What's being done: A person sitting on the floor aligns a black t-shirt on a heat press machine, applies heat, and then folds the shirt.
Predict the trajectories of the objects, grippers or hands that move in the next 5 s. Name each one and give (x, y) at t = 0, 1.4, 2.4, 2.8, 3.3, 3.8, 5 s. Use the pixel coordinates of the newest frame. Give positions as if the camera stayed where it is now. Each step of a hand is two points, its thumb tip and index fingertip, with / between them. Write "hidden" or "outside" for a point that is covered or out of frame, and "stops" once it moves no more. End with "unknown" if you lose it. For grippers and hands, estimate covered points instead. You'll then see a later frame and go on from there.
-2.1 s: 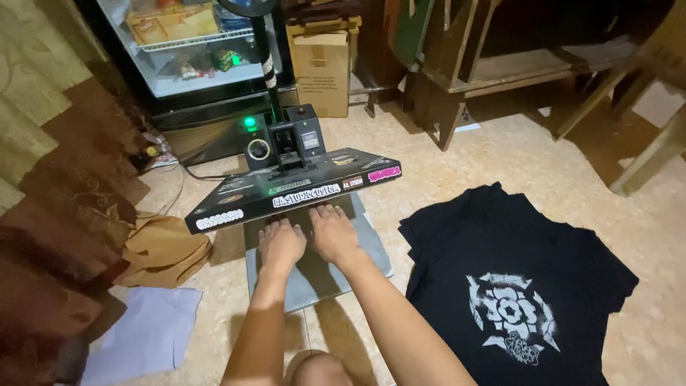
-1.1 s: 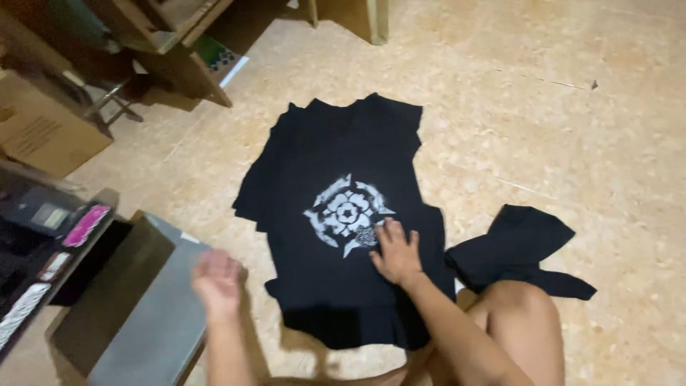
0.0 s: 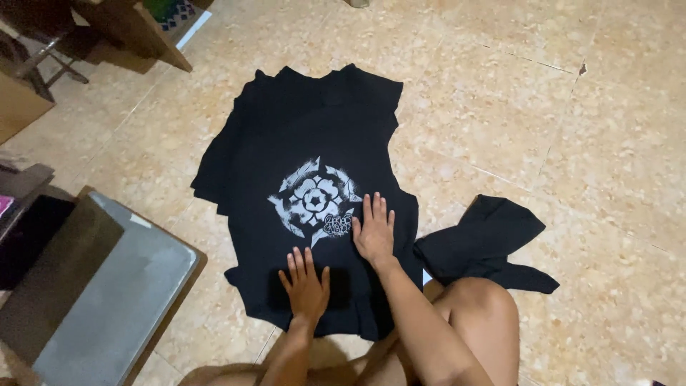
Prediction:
black t-shirt with white flower print: (315, 200) (300, 182) (318, 226) (320, 237) (326, 228) (323, 234) (323, 234)
plain black cloth piece: (485, 243) (485, 243) (485, 243) (485, 243) (485, 243) (485, 243) (433, 213)
left hand: (326, 268)/(307, 249) (200, 218)/(210, 229) (232, 273)/(237, 277) (240, 288)/(256, 296) (258, 276)/(262, 277) (362, 239)/(351, 214) (420, 207)/(415, 207)
right hand: (354, 217)/(367, 195) (398, 150)/(398, 172) (412, 200)/(409, 215) (415, 208)/(409, 215) (411, 203)/(407, 209) (382, 214)/(382, 193) (457, 206)/(453, 200)

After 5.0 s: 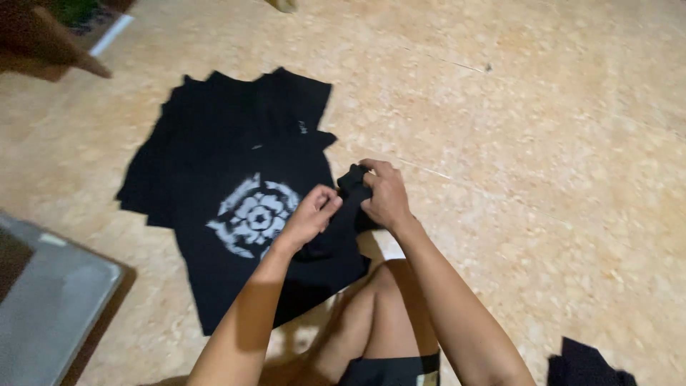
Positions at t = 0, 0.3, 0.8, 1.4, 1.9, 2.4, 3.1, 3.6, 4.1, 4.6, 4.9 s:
plain black cloth piece: (349, 204) (267, 241) (91, 293) (177, 276) (169, 324) (261, 259) (263, 241) (258, 233) (258, 233) (270, 239) (281, 231)
left hand: (337, 199)/(334, 200) (257, 207)/(258, 208) (118, 227)/(118, 217) (113, 206)/(119, 200) (110, 311)/(112, 306) (175, 217)/(174, 215) (174, 192)/(176, 200) (203, 179)/(184, 168) (248, 264)/(230, 246) (232, 305)/(218, 295) (208, 298)/(196, 302)
right hand: (370, 195)/(366, 190) (291, 220)/(286, 220) (159, 192)/(165, 197) (239, 158)/(248, 146) (271, 196)/(269, 199) (299, 155)/(296, 148) (307, 147)/(305, 144) (277, 165)/(276, 162) (259, 273)/(253, 244) (267, 327)/(243, 306) (265, 331)/(240, 312)

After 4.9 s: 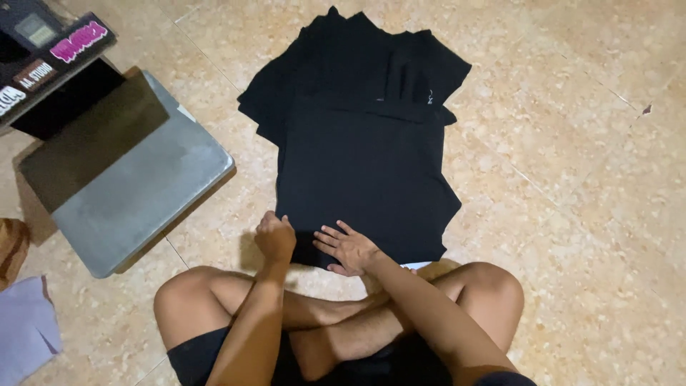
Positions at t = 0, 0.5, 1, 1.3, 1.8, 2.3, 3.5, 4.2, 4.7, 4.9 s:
left hand: (284, 218)/(275, 217) (352, 200)/(347, 175) (321, 216)/(295, 201) (350, 186)/(338, 158) (353, 176)/(343, 150) (353, 175)/(342, 151) (316, 99)/(310, 94) (335, 168)/(323, 146) (333, 183)/(320, 163) (348, 189)/(336, 166)
right hand: (330, 268)/(314, 242) (349, 218)/(346, 191) (408, 186)/(430, 174) (355, 175)/(354, 155) (393, 79)/(406, 58) (318, 108)/(322, 91) (395, 84)/(401, 78) (414, 147)/(438, 136) (335, 129)/(343, 108) (333, 121)/(343, 104)

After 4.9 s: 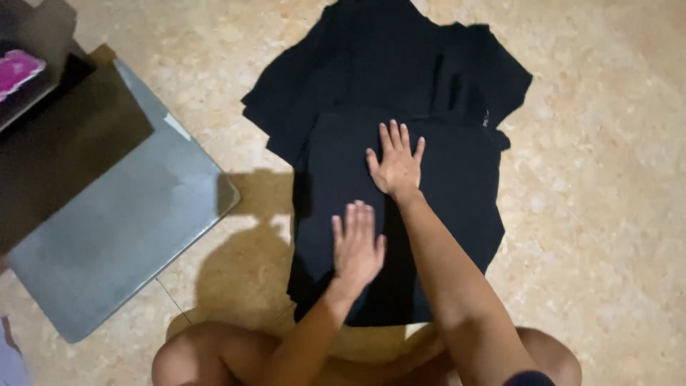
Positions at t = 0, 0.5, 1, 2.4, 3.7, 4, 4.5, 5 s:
black t-shirt with white flower print: (397, 214) (396, 209) (392, 204) (379, 211) stops
left hand: (383, 237)/(370, 207) (393, 246)/(388, 218) (379, 259)/(379, 229) (379, 227)/(378, 201) (365, 308)/(363, 298) (358, 303)/(353, 300) (364, 313)/(357, 305) (339, 233)/(314, 219)
right hand: (369, 150)/(381, 126) (306, 177)/(306, 178) (313, 199)/(322, 177) (333, 150)/(326, 127) (393, 270)/(406, 236) (392, 286)/(406, 245) (373, 336)/(366, 278) (449, 233)/(471, 219)

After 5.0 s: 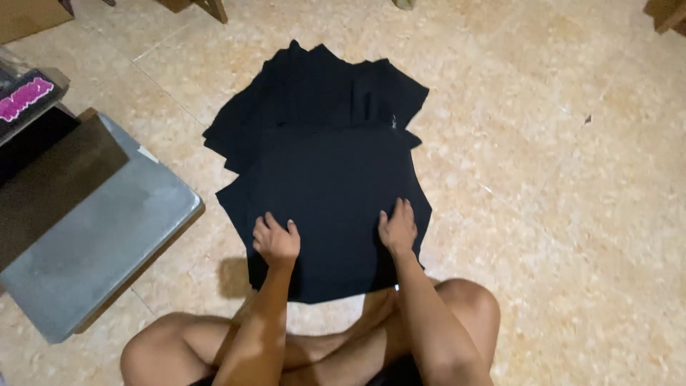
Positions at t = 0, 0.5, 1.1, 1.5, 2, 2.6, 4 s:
black t-shirt with white flower print: (327, 209) (333, 206) (324, 228) (317, 279) (275, 292) (149, 297) (116, 286)
plain black cloth piece: (336, 212) (336, 208) (321, 217) (311, 254) (263, 270) (139, 289) (108, 277)
left hand: (290, 223)/(267, 215) (268, 197)/(255, 211) (210, 208)/(211, 216) (182, 250)/(183, 254) (105, 306)/(117, 296) outside/(25, 355) outside
right hand: (382, 212)/(399, 199) (401, 185)/(411, 201) (422, 178)/(425, 192) (425, 196)/(433, 203) (380, 191)/(400, 187) (202, 194)/(230, 196) (158, 175)/(180, 178)

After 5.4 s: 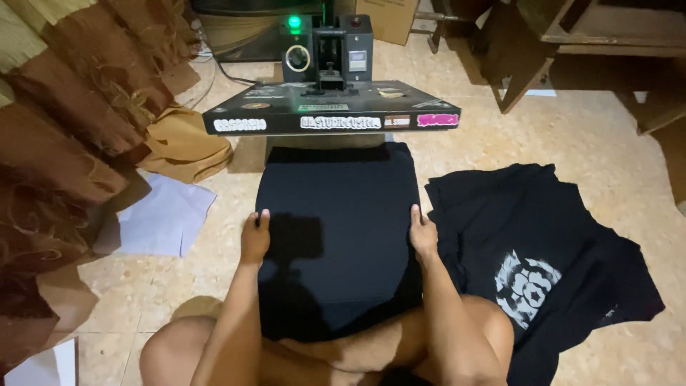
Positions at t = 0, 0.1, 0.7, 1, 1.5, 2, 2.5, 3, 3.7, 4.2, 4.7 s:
black t-shirt with white flower print: (338, 236) (338, 234) (333, 235) (329, 229) (329, 229) (329, 229) (329, 229) (328, 231) (331, 212) (329, 207) (332, 206)
plain black cloth piece: (338, 231) (339, 229) (333, 231) (329, 225) (329, 225) (329, 225) (329, 225) (329, 230) (332, 215) (330, 208) (332, 207)
left hand: (266, 206)/(264, 213) (264, 204)/(264, 213) (260, 210)/(258, 220) (311, 219)/(304, 197) (306, 200)/(292, 184) (327, 207)/(314, 185) (339, 286)/(326, 240) (316, 294)/(321, 252) (314, 271)/(324, 233) (315, 256)/(324, 220) (315, 247)/(324, 211)
right hand: (412, 206)/(411, 219) (410, 201)/(410, 216) (397, 200)/(410, 208) (357, 208)/(366, 188) (340, 206)/(355, 186) (344, 196)/(358, 181) (327, 257)/(334, 222) (340, 283)/(325, 254) (348, 261)/(332, 233) (346, 252)/(334, 221) (342, 246)/(331, 212)

